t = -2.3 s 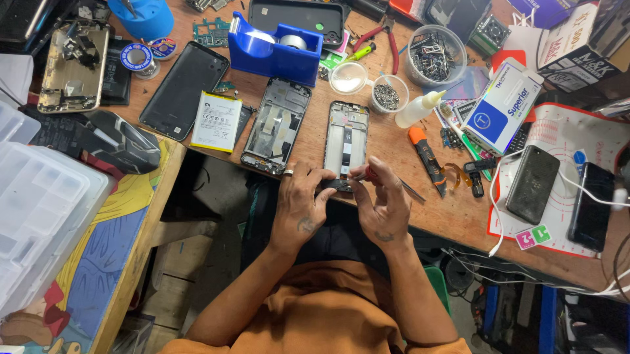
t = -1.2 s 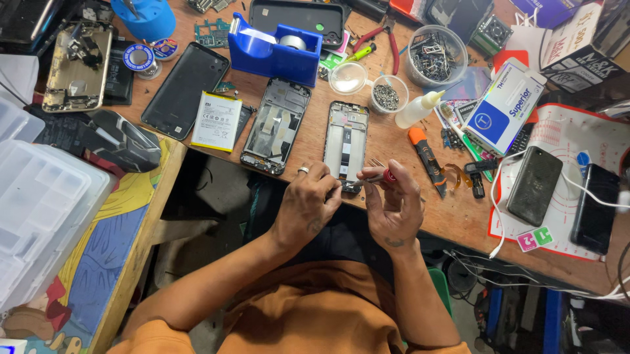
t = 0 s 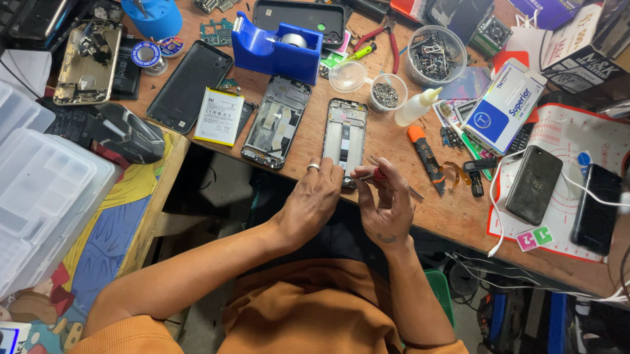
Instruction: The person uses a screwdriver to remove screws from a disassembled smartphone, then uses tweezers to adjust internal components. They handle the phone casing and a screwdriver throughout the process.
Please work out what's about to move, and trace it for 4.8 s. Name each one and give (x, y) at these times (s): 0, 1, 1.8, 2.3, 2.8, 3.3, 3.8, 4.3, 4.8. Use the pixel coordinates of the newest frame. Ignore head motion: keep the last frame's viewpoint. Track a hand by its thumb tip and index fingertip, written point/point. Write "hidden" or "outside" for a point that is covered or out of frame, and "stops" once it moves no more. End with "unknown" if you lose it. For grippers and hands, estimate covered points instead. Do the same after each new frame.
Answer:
red-handled screwdriver: (370, 176) (371, 173) (383, 174) (388, 176) (400, 174) (395, 168) (371, 161) (349, 157) (346, 157)
silver phone frame with black end piece: (345, 143) (350, 141) (359, 145) (359, 145) (359, 145) (357, 139) (347, 131) (344, 129) (340, 127)
left hand: (326, 189)/(331, 177) (333, 177)/(332, 173) (334, 199)/(335, 191) (338, 196)/(338, 193) (390, 92)/(391, 90) (339, 187)/(338, 163) (330, 178)/(322, 152) stops
right hand: (356, 186)/(380, 161) (358, 183)/(384, 157) (370, 184)/(398, 157) (374, 186)/(402, 161) (391, 182)/(424, 158) (385, 176)/(420, 151) (359, 169)/(387, 145) (339, 167)/(356, 140) (335, 167)/(353, 138)

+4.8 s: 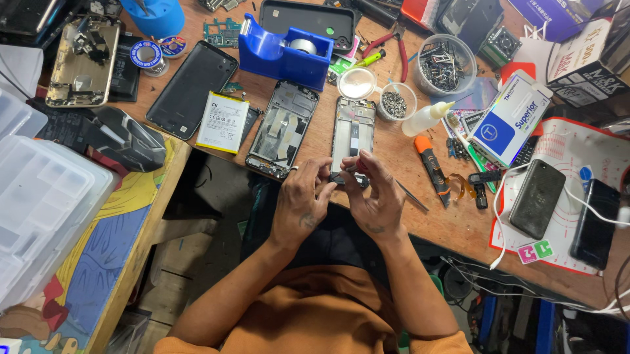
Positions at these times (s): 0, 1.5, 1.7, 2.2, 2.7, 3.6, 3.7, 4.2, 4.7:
red-handled screwdriver: (354, 168) (355, 175) (354, 169) (355, 169) (357, 167) (370, 168) (370, 168) (373, 172) (374, 172)
left hand: (335, 185)/(329, 161) (336, 183)/(331, 163) (335, 185)/(332, 164) (335, 185)/(332, 163) (335, 185)/(329, 164) (332, 183)/(332, 176) (332, 184)/(331, 178) (331, 180)/(329, 176) (327, 178)/(325, 170)
right hand: (342, 177)/(363, 150) (339, 176)/(354, 155) (344, 178)/(358, 152) (343, 174)/(362, 152) (349, 178)/(368, 152) (366, 175)/(391, 151) (365, 175)/(390, 151) (364, 179)/(388, 157) (363, 179)/(388, 158)

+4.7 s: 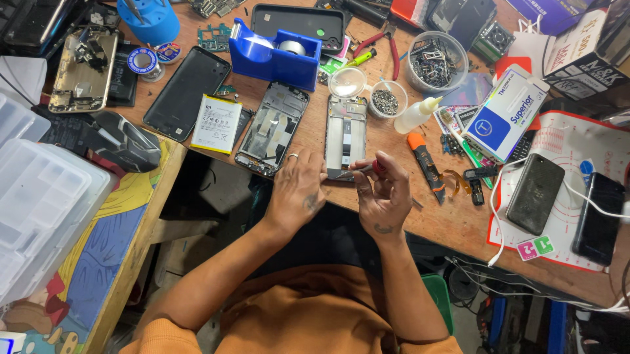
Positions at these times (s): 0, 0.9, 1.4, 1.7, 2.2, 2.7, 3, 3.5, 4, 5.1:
red-handled screwdriver: (364, 169) (365, 167) (369, 168) (367, 169) (370, 169) (378, 165) (384, 164) (407, 168) (406, 167) (358, 157)
left hand: (321, 177)/(318, 169) (328, 181)/(325, 174) (324, 176)/(321, 172) (326, 175)/(321, 170) (324, 173)/(319, 167) (325, 173)/(322, 171) (340, 174)/(338, 167) (352, 144)/(349, 147) (352, 164)/(346, 162) (345, 185)/(335, 160)
right hand: (354, 177)/(377, 155) (358, 175)/(383, 152) (362, 176)/(386, 153) (359, 176)/(384, 154) (362, 177)/(385, 155) (369, 172)/(397, 151) (380, 168)/(408, 149) (399, 172)/(430, 156) (396, 172)/(426, 154) (353, 164)/(371, 140)

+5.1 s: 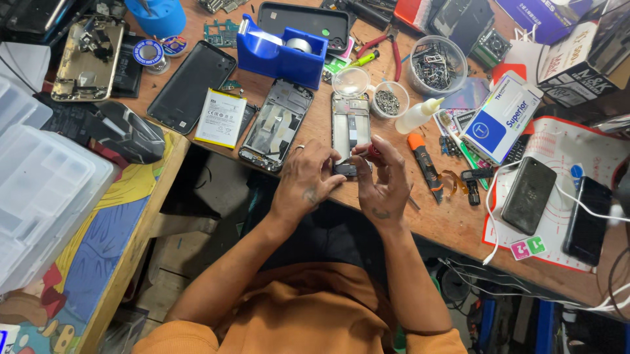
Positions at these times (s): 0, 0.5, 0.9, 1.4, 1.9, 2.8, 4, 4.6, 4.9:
red-handled screwdriver: (361, 154) (353, 156) (350, 160) (347, 159) (351, 156) (355, 154) (378, 155) stops
left hand: (346, 182)/(337, 157) (344, 180)/(339, 161) (345, 181)/(343, 156) (341, 181)/(337, 166) (342, 182)/(338, 164) (342, 182)/(337, 164) (337, 169)/(337, 166) (323, 173)/(333, 164) (323, 166)/(330, 163)
right hand: (355, 161)/(375, 137) (346, 158)/(360, 137) (346, 165)/(349, 142) (335, 172)/(354, 144) (347, 162)/(358, 138) (345, 160)/(362, 135) (372, 161)/(399, 136) stops

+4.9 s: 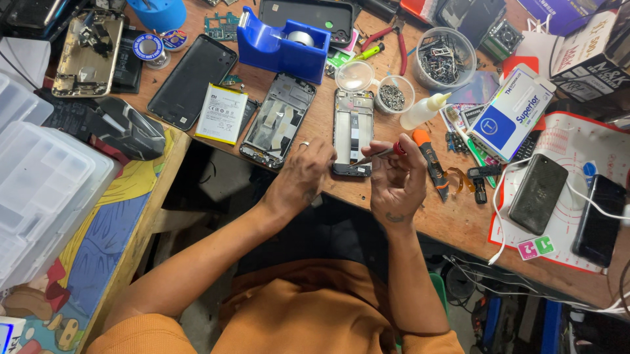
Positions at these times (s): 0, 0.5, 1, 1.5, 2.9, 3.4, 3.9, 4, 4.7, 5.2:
red-handled screwdriver: (381, 153) (379, 153) (372, 157) (368, 154) (364, 162) (365, 156) (365, 169) (364, 175) (368, 186) (369, 190)
left hand: (324, 162)/(330, 159) (328, 166)/(335, 159) (327, 168)/(335, 160) (332, 168)/(337, 158) (347, 181)/(341, 161) (348, 182)/(341, 162) (348, 181)/(341, 163) (347, 181)/(340, 163) (343, 178)/(341, 162) (342, 177)/(338, 161)
right hand: (373, 160)/(402, 136) (372, 159)/(399, 137) (364, 161)/(385, 140) (362, 155)/(384, 133) (364, 179)/(367, 162) (361, 184)/(364, 160) (361, 175)/(369, 169) (365, 182)/(366, 172) (355, 181)/(355, 169) (362, 185)/(353, 161)

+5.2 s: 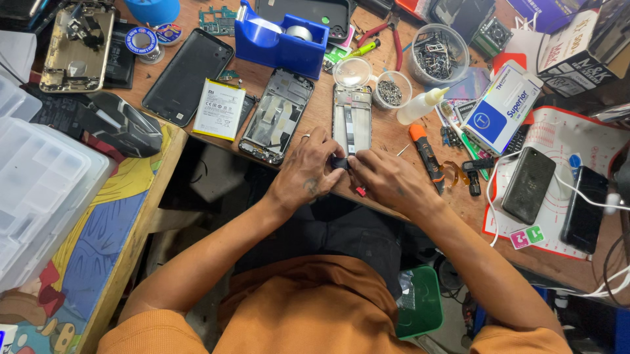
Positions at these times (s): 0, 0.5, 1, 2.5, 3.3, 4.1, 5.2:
red-handled screwdriver: (368, 185) (371, 181) (367, 183) (358, 197) (362, 196) (372, 176) (368, 151)
right hand: (360, 180)/(352, 156) (364, 183)/(358, 162) (356, 182)/(353, 164) (359, 185)/(350, 165) (362, 186)/(351, 160) (363, 181)/(368, 164) (358, 183)/(373, 161)

